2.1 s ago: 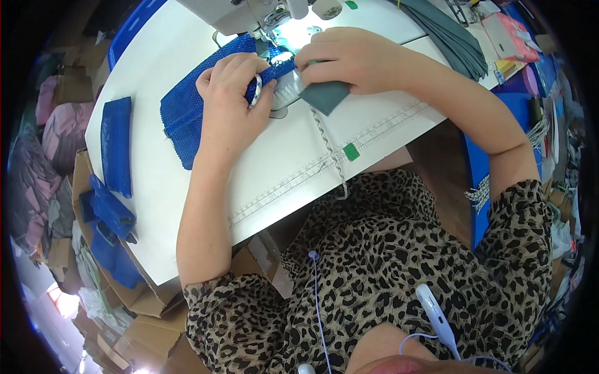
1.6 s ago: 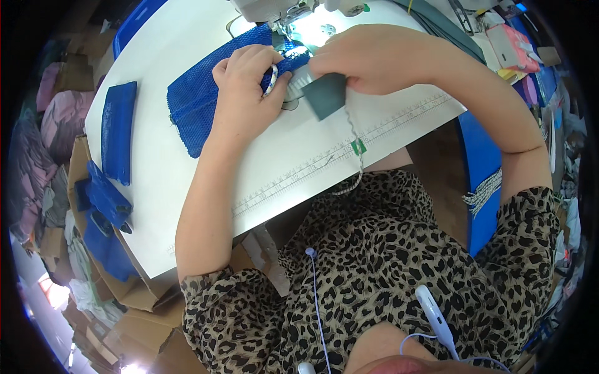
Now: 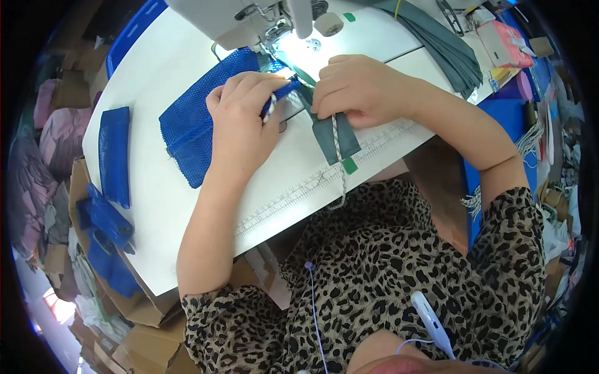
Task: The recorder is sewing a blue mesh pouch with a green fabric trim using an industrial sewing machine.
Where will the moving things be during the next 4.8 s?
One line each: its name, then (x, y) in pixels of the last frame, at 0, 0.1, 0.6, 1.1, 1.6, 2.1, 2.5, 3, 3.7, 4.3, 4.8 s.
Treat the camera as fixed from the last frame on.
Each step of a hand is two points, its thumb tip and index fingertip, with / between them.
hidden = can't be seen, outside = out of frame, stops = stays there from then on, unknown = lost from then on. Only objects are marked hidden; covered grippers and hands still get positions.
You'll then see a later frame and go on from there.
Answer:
green fabric trim strip: (328, 126) (327, 129) (330, 115) (336, 104) (344, 115) (332, 106) (333, 114) (328, 117) (334, 115) (330, 111) (335, 114)
white patterned drawstring cord: (335, 129) (333, 133) (342, 117) (332, 114) (333, 130) (326, 128) (326, 133) (326, 131) (328, 135) stops
right hand: (336, 119)/(330, 116) (334, 117)/(327, 116) (335, 111)/(324, 102) (319, 81)/(317, 63) (313, 96)/(318, 88) (315, 74)/(299, 76) (326, 86)/(306, 90) (332, 70)/(299, 74) (321, 80)/(301, 82) (337, 79)/(308, 90) (334, 76)/(304, 82)

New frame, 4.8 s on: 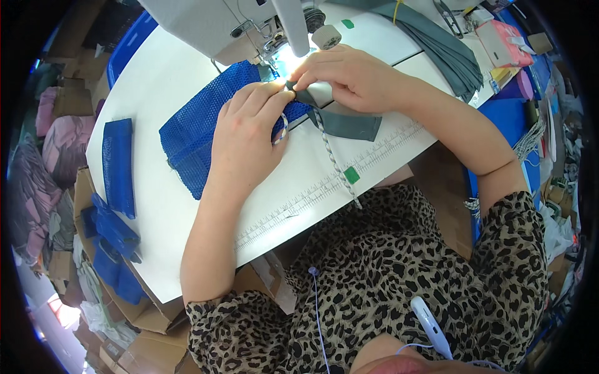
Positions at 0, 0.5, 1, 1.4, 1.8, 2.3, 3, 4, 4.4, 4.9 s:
blue mesh pouch: (198, 127) (198, 128) (198, 128) (198, 129) (199, 125) (196, 122) (197, 118) (187, 115) stops
green fabric trim strip: (335, 122) (334, 123) (332, 124) (333, 120) (331, 119) (327, 108) (327, 113) (324, 100) (329, 101) (332, 99)
left hand: (279, 126)/(289, 96) (279, 124)/(288, 96) (277, 128)/(287, 101) (279, 125)/(285, 100) (279, 123)/(283, 95) (275, 115)/(277, 88) (273, 114)/(278, 83) (261, 104)/(258, 80) (269, 111)/(274, 85) (270, 111)/(281, 85)
right hand: (333, 84)/(302, 91) (329, 88)/(302, 96) (339, 85)/(304, 94) (332, 93)/(301, 98) (320, 98)/(301, 94) (307, 90)/(301, 86) (320, 89)/(302, 87) (305, 83)/(292, 76) (312, 87)/(294, 83) (317, 84)/(300, 79)

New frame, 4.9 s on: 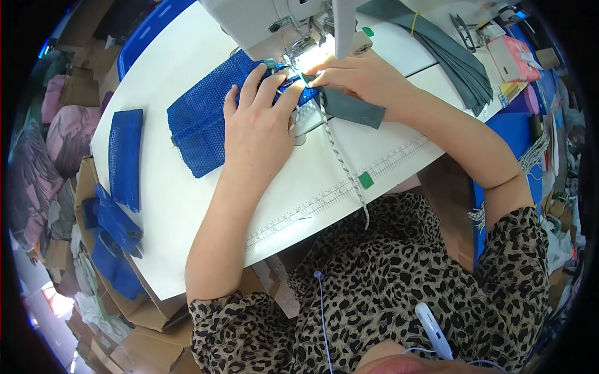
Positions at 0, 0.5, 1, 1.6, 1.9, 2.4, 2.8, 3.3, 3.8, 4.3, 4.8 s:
blue mesh pouch: (206, 112) (204, 114) (206, 107) (200, 116) (202, 116) (203, 118) (204, 116) (215, 118) stops
green fabric trim strip: (346, 106) (342, 108) (335, 95) (335, 108) (338, 114) (336, 118) (336, 105) (338, 117) (338, 121) (328, 108) (327, 119)
white patterned drawstring cord: (336, 150) (336, 155) (335, 154) (332, 157) (335, 153) (337, 153) (333, 164) (316, 166) (312, 169) (320, 168) (319, 172)
left hand: (285, 114)/(298, 88) (285, 113)/(292, 81) (286, 100)/(273, 67) (284, 118)/(275, 120) (308, 136)/(308, 97) (287, 116)/(289, 108) (289, 111)/(295, 102) (305, 116)/(313, 105) (303, 116)/(312, 104) (306, 118)/(312, 106) (301, 120)/(310, 108)
right hand: (333, 90)/(316, 84) (346, 97)/(315, 86) (333, 88)/(307, 75) (335, 90)/(303, 93) (342, 101)/(314, 114) (341, 107)/(321, 103) (331, 104)/(331, 99) (332, 119)/(329, 114) (331, 122)/(326, 115) (344, 116)/(326, 102) (344, 88)/(314, 92)

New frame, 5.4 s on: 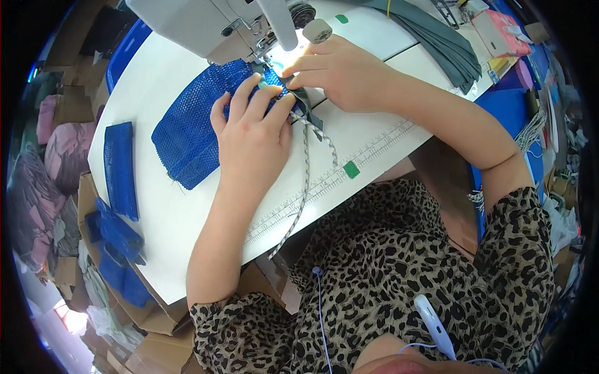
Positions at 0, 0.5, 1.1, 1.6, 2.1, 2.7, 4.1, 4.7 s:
blue mesh pouch: (195, 120) (192, 114) (188, 106) (192, 119) (183, 128) (194, 129) (202, 124) (201, 125)
green fabric trim strip: (303, 106) (292, 90) (290, 88) (302, 108) (293, 92) (310, 98) (303, 97) (302, 97)
white patterned drawstring cord: (306, 164) (299, 152) (299, 148) (303, 154) (306, 150) (298, 151) (308, 149) (307, 150)
left hand: (281, 116)/(289, 103) (270, 97)/(277, 83) (250, 110)/(234, 103) (283, 129)/(288, 99) (270, 107)/(264, 97) (287, 113)/(284, 104) (294, 119)/(294, 95) (296, 120)/(293, 97)
right hand: (318, 81)/(296, 85) (308, 72)/(286, 71) (295, 109)/(285, 83) (330, 98)/(307, 106) (316, 95)/(299, 96) (313, 107)/(312, 100) (325, 78)/(297, 83) (328, 76)/(296, 83)

